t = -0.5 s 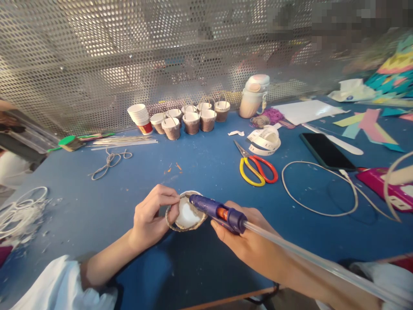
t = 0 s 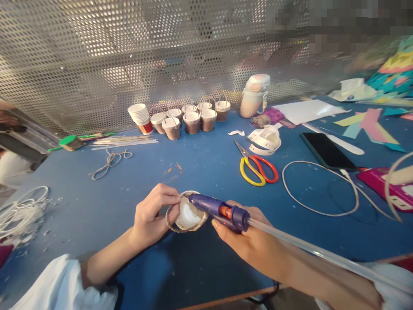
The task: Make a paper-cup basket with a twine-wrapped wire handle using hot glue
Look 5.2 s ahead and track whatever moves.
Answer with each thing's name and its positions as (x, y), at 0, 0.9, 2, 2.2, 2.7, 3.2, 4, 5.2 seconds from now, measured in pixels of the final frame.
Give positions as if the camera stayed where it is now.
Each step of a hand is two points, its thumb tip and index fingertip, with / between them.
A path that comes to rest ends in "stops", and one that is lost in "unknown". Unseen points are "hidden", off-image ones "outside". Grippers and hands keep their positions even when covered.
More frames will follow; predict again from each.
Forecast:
purple hot glue gun: (221, 210) (224, 214) (219, 220) (222, 220) (234, 189) (215, 181) (210, 187) (209, 191)
right hand: (220, 219)/(223, 228) (222, 223)/(233, 234) (229, 232)/(228, 238) (226, 229)/(231, 239) (221, 201)/(224, 215) (202, 198)/(199, 192) (202, 203)/(200, 195) (204, 205)/(203, 197)

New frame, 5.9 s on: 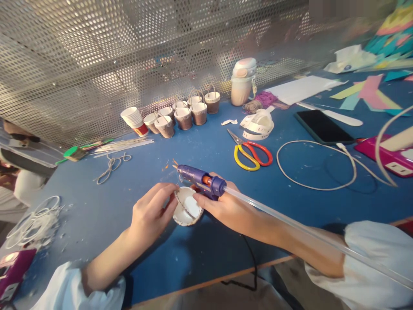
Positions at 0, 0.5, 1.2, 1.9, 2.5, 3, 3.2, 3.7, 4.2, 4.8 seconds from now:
twine-wrapped paper-cup basket with handle: (187, 207) (190, 182) (182, 175) (179, 179) stops
purple hot glue gun: (203, 181) (202, 152) (207, 160) hidden hidden hidden hidden (211, 155) stops
left hand: (173, 194)/(182, 192) (176, 170)/(181, 170) (167, 165)/(172, 165) (165, 169)/(166, 173) (166, 165)/(168, 163) (164, 168)/(168, 162) (165, 170)/(169, 163) (169, 172)/(169, 161) stops
right hand: (197, 194)/(195, 187) (199, 167)/(197, 169) (217, 173)/(220, 166) (176, 160)/(172, 161) (174, 153)/(176, 159) (173, 154)/(177, 160) (173, 155)/(177, 161) (176, 160)/(175, 163) stops

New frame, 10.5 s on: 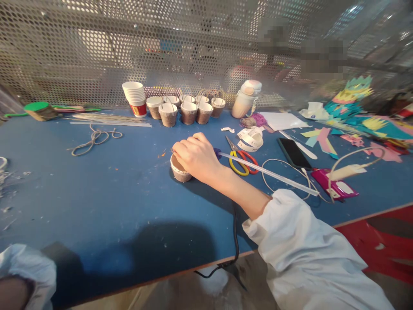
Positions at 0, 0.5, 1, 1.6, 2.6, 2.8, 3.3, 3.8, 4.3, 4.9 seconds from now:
right hand: (178, 149)/(178, 154) (178, 150)/(178, 154) (178, 152)/(179, 154) (178, 151)/(180, 154) (177, 150)/(181, 156) (177, 150)/(180, 155) (176, 149)/(176, 150) (196, 181)/(199, 177) (194, 179)/(195, 171) (196, 184)/(192, 164)

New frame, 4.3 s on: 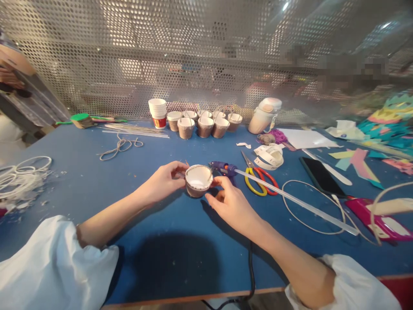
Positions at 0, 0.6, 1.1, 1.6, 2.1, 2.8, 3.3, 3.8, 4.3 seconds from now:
twine-wrapped paper-cup basket with handle: (198, 181) (201, 187) (200, 194) (210, 213) (211, 214) (207, 215) (208, 215) (207, 210) (209, 211)
purple hot glue gun: (223, 170) (223, 170) (223, 170) (223, 170) (223, 170) (223, 170) (223, 169) (254, 179) (246, 203)
left hand: (188, 182)/(191, 172) (196, 198)/(192, 181) (203, 210)/(194, 184) (213, 233)/(209, 194) (214, 237)/(210, 196) (202, 192)/(205, 197) (203, 193)/(204, 196) (202, 189)/(202, 192) (200, 191)/(201, 194)
right hand: (208, 195)/(209, 186) (209, 200)/(206, 179) (221, 189)/(213, 179) (215, 196)/(208, 194) (216, 196)/(210, 197) (226, 199)/(219, 190) (224, 181)/(224, 177) (248, 192)/(244, 200) (245, 221)/(261, 254)

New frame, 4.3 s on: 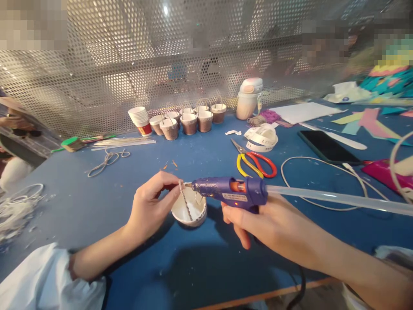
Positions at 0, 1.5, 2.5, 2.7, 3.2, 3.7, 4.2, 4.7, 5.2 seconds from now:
purple hot glue gun: (231, 190) (223, 199) (223, 198) (223, 199) (223, 199) (223, 198) (223, 198) (220, 201) (221, 203)
right hand: (227, 209)/(249, 246) (218, 213)/(218, 224) (215, 211)/(214, 226) (216, 211)/(211, 221) (215, 211)/(217, 229) (214, 210)/(217, 229) (215, 211)/(216, 228) (216, 213)/(217, 229) (218, 216)/(216, 224)

